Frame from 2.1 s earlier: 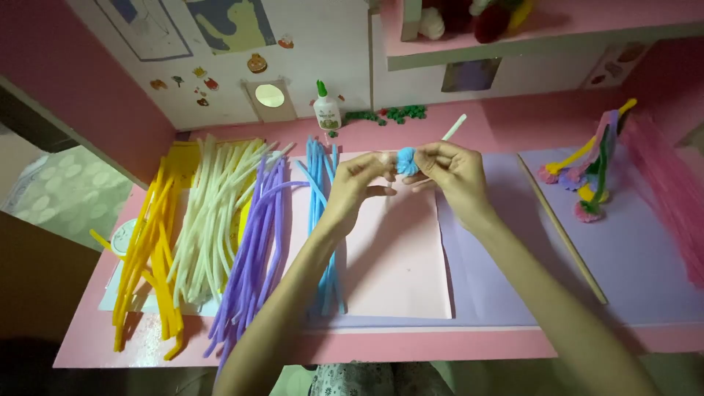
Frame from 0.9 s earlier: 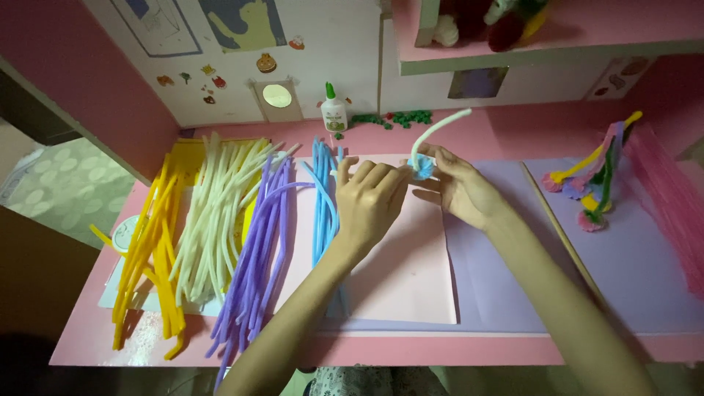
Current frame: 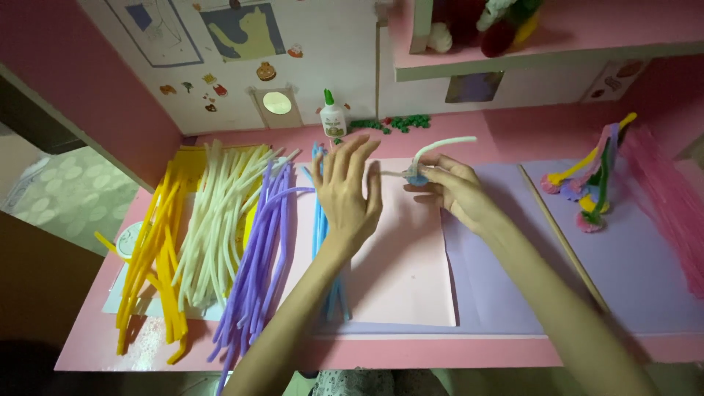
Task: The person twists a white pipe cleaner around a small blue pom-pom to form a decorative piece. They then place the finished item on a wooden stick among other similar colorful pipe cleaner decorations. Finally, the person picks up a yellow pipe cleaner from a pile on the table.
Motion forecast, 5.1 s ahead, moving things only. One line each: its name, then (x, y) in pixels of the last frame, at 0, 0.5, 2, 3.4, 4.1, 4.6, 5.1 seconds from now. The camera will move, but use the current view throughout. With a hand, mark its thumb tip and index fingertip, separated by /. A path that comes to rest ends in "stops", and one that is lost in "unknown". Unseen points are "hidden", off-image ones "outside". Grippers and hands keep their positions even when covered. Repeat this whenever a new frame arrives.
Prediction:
blue pom-pom with white pipe cleaner stem: (416, 173) (415, 190) (402, 178) (410, 183) (402, 179) (400, 185) (413, 184)
left hand: (375, 161)/(379, 142) (393, 180)/(404, 168) (396, 181)/(397, 180) (404, 183)/(402, 177) (393, 183)/(399, 188) (392, 194)/(389, 199) (400, 190)/(404, 190)
right hand: (422, 168)/(414, 162) (413, 176)/(414, 176) (411, 185)/(405, 178) (408, 177)/(410, 168) (414, 188)/(399, 188) (411, 191)/(406, 189) (407, 175)/(407, 181)

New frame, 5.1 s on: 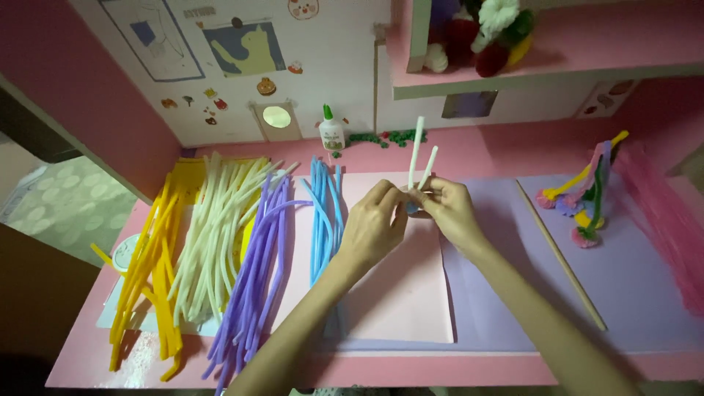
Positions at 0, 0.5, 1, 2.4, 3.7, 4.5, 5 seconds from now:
left hand: (399, 204)/(403, 205) (406, 198)/(402, 190) (398, 196)/(391, 175) (393, 190)/(391, 194) (404, 196)/(400, 193) (390, 206)/(391, 212) (392, 206)/(394, 206)
right hand: (406, 190)/(406, 196) (409, 185)/(408, 184) (409, 190)/(407, 176) (401, 196)/(400, 178) (415, 189)/(405, 174) (413, 224)/(395, 194) (407, 200)/(408, 195)

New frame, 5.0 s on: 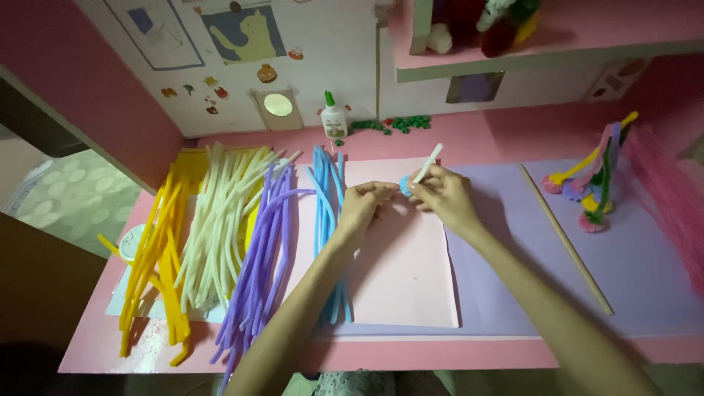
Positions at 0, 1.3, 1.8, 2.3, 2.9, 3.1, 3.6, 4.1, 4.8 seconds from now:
blue pom-pom with white pipe cleaner stem: (409, 185) (392, 181) (399, 186) (406, 178) (405, 184) (409, 169) (408, 172) (404, 177) (403, 191)
left hand: (393, 192)/(396, 192) (390, 186)/(384, 199) (394, 183)/(391, 189) (395, 188)/(392, 178) (390, 181)/(395, 179) (395, 171)/(406, 179) (397, 180)/(397, 179) (393, 178)/(390, 180) (405, 194)/(402, 172)
right hand: (408, 186)/(409, 180) (410, 198)/(396, 180) (398, 191)/(398, 187) (405, 184)/(408, 178) (403, 179)/(406, 178) (409, 174)/(408, 179) (410, 176)/(412, 179) (404, 186)/(408, 163) (407, 184)/(407, 172)

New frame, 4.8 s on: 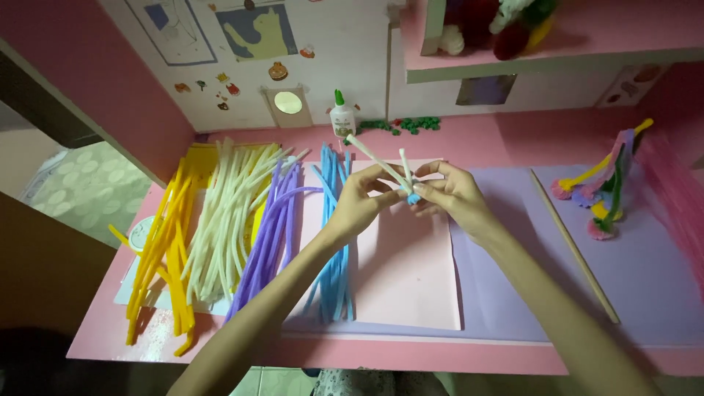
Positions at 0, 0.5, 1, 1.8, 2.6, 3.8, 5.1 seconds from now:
blue pom-pom with white pipe cleaner stem: (410, 191) (404, 193) (408, 194) (400, 196) (407, 189) (414, 175) (399, 185)
left hand: (413, 195)/(411, 172) (398, 182)/(396, 178) (404, 191)/(408, 171) (394, 185)/(395, 177) (391, 188)/(384, 187) (403, 194)/(410, 193) (391, 183)/(391, 191)
right hand: (415, 185)/(415, 173) (410, 186)/(400, 185) (414, 188)/(405, 177) (401, 202)/(396, 184) (410, 199)/(409, 177) (415, 179)/(419, 166) (408, 213)/(401, 168)

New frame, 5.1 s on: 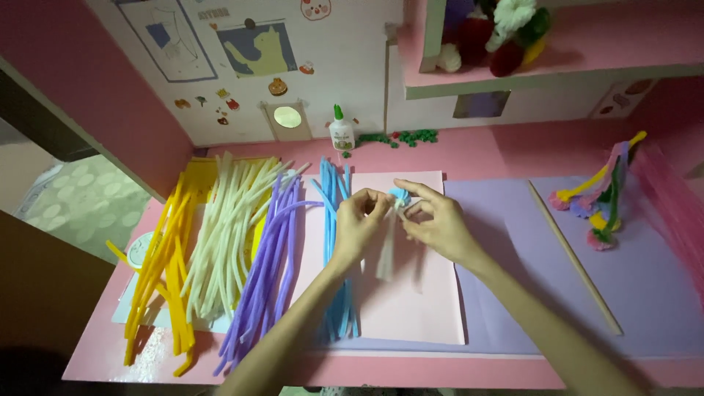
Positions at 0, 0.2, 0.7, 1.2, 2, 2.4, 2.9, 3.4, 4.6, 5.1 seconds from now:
blue pom-pom with white pipe cleaner stem: (399, 199) (400, 201) (400, 205) (401, 207) (406, 206) (405, 206) (403, 222) (398, 215) (398, 211) (400, 207)
left hand: (391, 197)/(391, 205) (392, 199)/(390, 212) (393, 208)/(392, 205) (393, 216)/(397, 216) (395, 210)/(397, 206) (395, 208)/(398, 211) (385, 221)/(388, 218) (385, 215)/(385, 214) (387, 205)/(389, 216) (395, 212)/(394, 219)
right hand: (408, 227)/(400, 182) (407, 218)/(399, 182) (405, 211)/(399, 193) (405, 206)/(401, 206) (413, 202)/(408, 194) (404, 214)/(396, 192) (406, 222)/(391, 211) (398, 210)/(395, 201) (397, 213)/(397, 209) (404, 208)/(405, 212)

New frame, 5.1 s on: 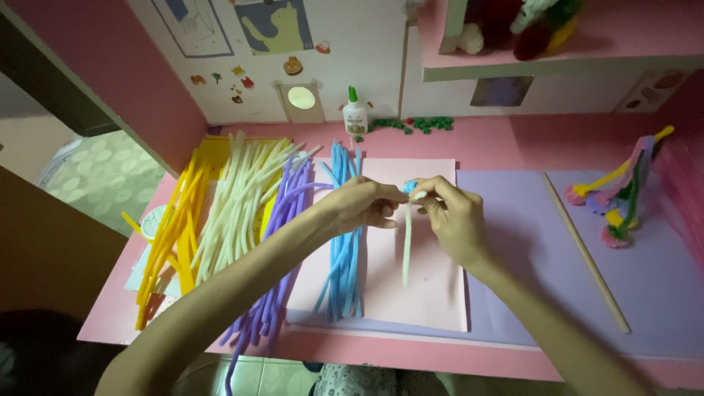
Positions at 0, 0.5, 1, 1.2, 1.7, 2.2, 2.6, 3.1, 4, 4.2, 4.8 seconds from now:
blue pom-pom with white pipe cleaner stem: (410, 192) (417, 198) (415, 193) (413, 189) (416, 203) (408, 196) (417, 189) (418, 188) (418, 187) (422, 182) (414, 189)
left hand: (405, 197)/(403, 204) (408, 194)/(411, 194) (412, 193)/(412, 191) (404, 185)/(407, 179) (411, 194)/(417, 179) (398, 183)/(403, 176) (401, 184)/(395, 185) (402, 185)/(404, 184) (408, 191)/(412, 192) (412, 196)/(416, 187) (411, 190)/(407, 179)
right hand: (414, 193)/(415, 198) (416, 187)/(415, 192) (417, 183)/(415, 184) (416, 182)/(413, 179) (422, 194)/(414, 188) (411, 204)/(411, 183) (416, 197)/(420, 176) (413, 197)/(420, 178) (416, 193)/(425, 185) (425, 189)/(431, 175) (418, 193)/(422, 178)

